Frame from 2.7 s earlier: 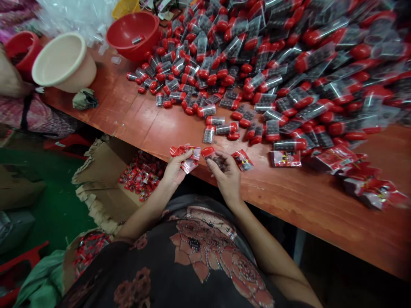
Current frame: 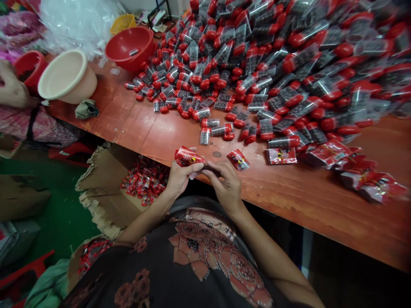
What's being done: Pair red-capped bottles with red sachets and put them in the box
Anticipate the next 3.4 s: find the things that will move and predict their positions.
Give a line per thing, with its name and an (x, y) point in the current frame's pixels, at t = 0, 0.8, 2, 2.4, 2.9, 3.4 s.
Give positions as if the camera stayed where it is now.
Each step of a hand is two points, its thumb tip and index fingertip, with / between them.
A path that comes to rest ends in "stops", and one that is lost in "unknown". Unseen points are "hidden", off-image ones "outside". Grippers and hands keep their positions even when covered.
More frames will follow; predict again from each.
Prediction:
red-capped clear bottle: (205, 165) (208, 162) (211, 163) (210, 163) (213, 165) (223, 166)
bunch of red sachets: (187, 157) (189, 153) (197, 156) (193, 153) (198, 158) (210, 161)
left hand: (203, 165)/(196, 152) (199, 160)/(193, 153) (208, 163)/(201, 165) (207, 160)/(198, 163) (210, 163)/(203, 165) (223, 168)/(216, 170)
right hand: (205, 172)/(205, 163) (208, 169)/(208, 157) (209, 172)/(214, 164) (209, 172)/(213, 157) (214, 173)/(217, 159) (224, 175)/(227, 163)

